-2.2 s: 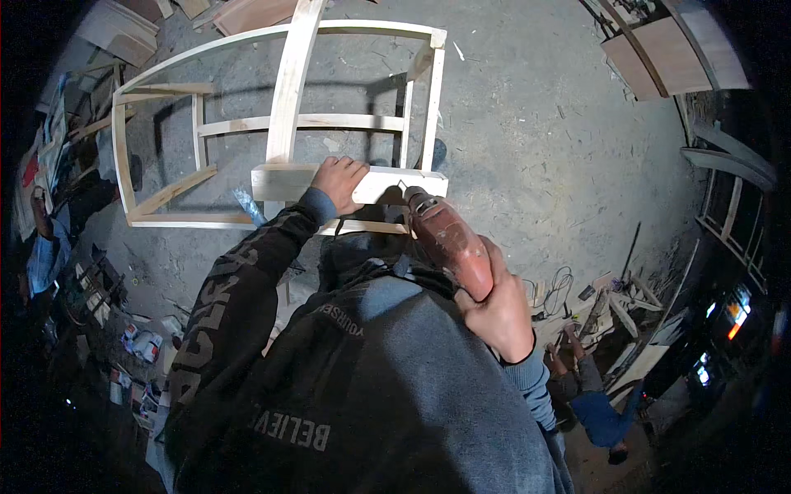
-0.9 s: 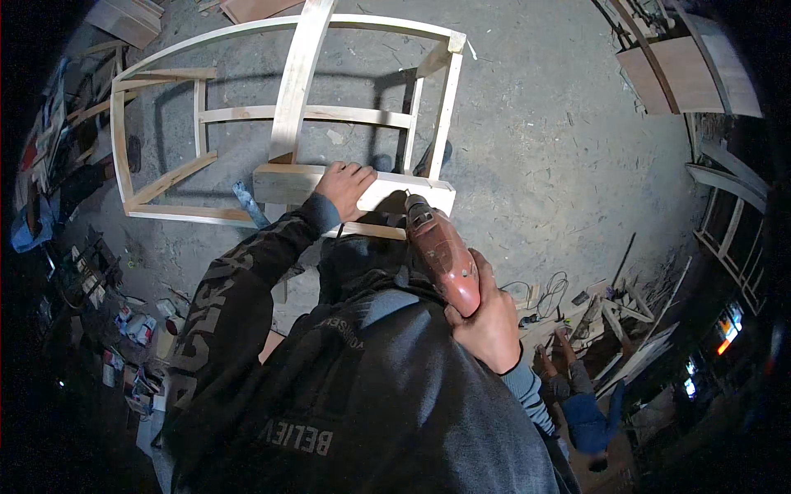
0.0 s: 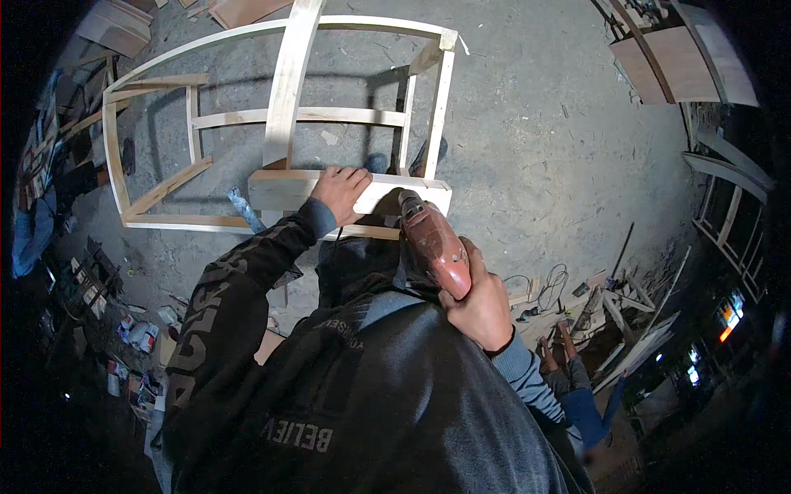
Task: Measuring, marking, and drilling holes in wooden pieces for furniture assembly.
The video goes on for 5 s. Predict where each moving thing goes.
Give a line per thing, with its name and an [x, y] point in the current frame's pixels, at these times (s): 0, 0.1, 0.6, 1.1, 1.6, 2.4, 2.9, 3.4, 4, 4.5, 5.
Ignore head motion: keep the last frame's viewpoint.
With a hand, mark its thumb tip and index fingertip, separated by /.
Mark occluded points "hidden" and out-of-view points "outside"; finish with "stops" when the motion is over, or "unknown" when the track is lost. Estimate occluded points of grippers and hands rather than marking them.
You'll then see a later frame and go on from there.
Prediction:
right hand: [442, 290]/[464, 237] [442, 283]/[459, 231] [441, 291]/[464, 241] [474, 339]/[499, 286] [464, 327]/[492, 281] [461, 321]/[489, 267] [447, 318]/[476, 262] [446, 310]/[472, 256] [444, 298]/[467, 247] [440, 286]/[460, 238] [462, 339]/[486, 287]

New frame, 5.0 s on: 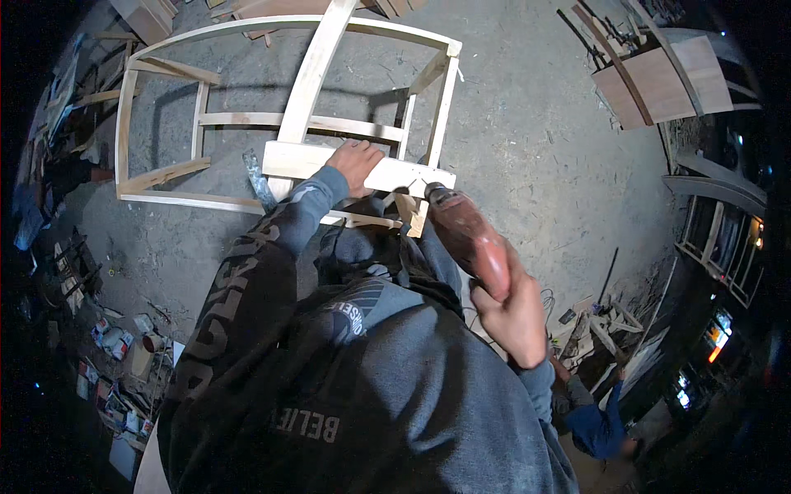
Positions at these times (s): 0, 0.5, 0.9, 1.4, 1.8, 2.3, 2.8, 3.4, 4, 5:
left hand: [369, 189]/[378, 154] [378, 182]/[381, 144] [380, 182]/[378, 142] [381, 180]/[378, 142] [381, 180]/[378, 141] [381, 181]/[377, 141] [381, 181]/[378, 141] [382, 183]/[377, 146] stops
right hand: [481, 290]/[501, 235] [485, 301]/[497, 263] [476, 290]/[484, 253] [473, 280]/[480, 243] [478, 275]/[487, 245] [476, 279]/[483, 241] [480, 263]/[487, 229] [486, 280]/[492, 236] [481, 275]/[488, 233] [484, 271]/[487, 226]

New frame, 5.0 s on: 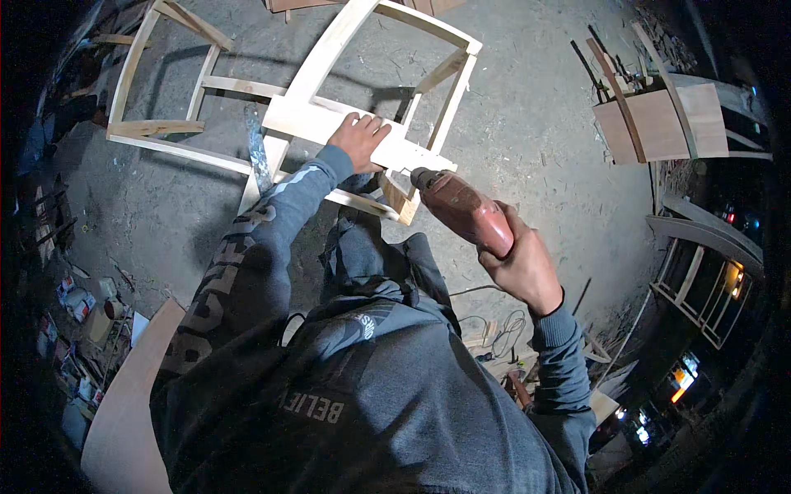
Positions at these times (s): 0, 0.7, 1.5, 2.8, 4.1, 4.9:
left hand: [379, 166]/[386, 125] [377, 169]/[387, 126] [377, 173]/[387, 128] [376, 168]/[387, 129] [412, 120]/[394, 122] [383, 173]/[391, 123]
right hand: [485, 252]/[493, 205] [479, 253]/[487, 201] [482, 250]/[482, 199] [465, 240]/[474, 192] [533, 344]/[539, 334] [514, 342]/[528, 322]

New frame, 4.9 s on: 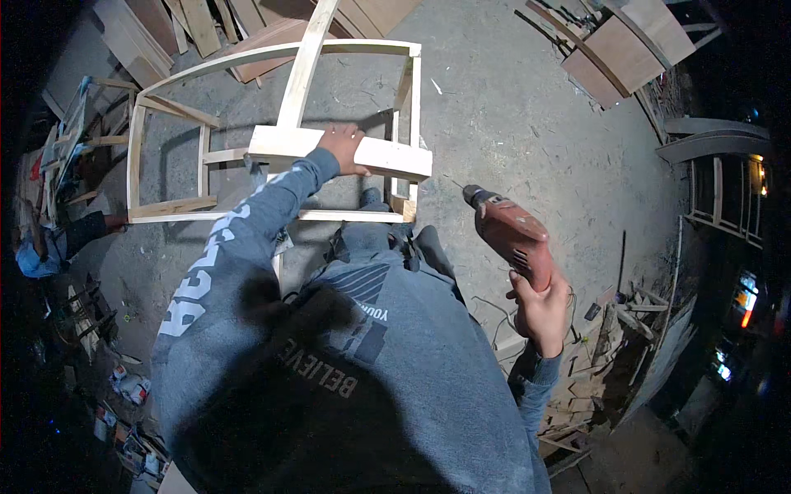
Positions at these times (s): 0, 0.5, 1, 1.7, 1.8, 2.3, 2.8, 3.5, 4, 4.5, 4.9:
left hand: [365, 177]/[358, 136] [376, 188]/[371, 149] [376, 193]/[370, 152] [374, 201]/[371, 157] [371, 201]/[368, 157] [369, 198]/[367, 158] [366, 196]/[366, 157] [365, 198]/[363, 158] [363, 194]/[362, 158] [367, 196]/[363, 157] [374, 194]/[359, 149]
right hand: [514, 274]/[524, 253] [507, 275]/[519, 236] [513, 275]/[522, 235] [509, 288]/[521, 221] [507, 285]/[517, 218] [490, 270]/[495, 203] [477, 260]/[482, 197] [462, 251]/[469, 192] [453, 243]/[460, 187] [458, 257]/[475, 196] [534, 277]/[554, 237]

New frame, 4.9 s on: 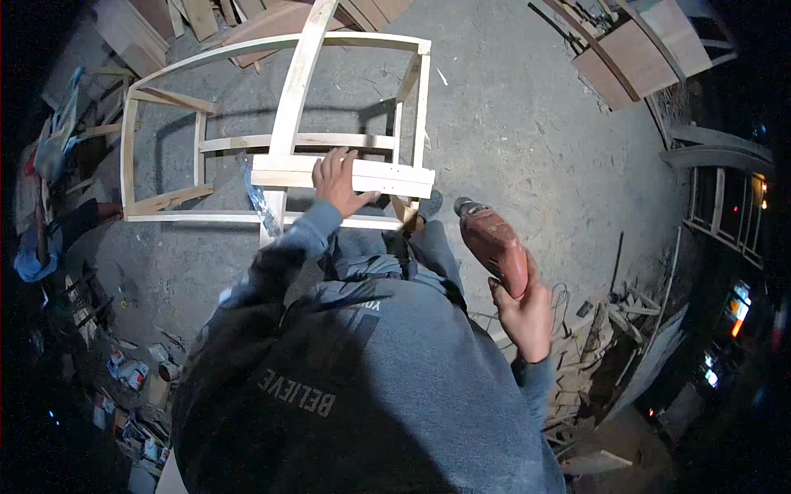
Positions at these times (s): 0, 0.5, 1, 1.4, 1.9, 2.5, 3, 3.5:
left hand: [370, 194]/[356, 155] [339, 147]/[318, 190] [384, 121]/[356, 84] [352, 167]/[376, 138] [387, 191]/[406, 153] [405, 192]/[404, 160] stops
right hand: [494, 286]/[518, 252] [528, 271]/[537, 259] [540, 274]/[548, 259] [534, 278]/[542, 265] [522, 285]/[534, 270] [505, 281]/[522, 263] [503, 277]/[524, 253] [502, 269]/[525, 243]

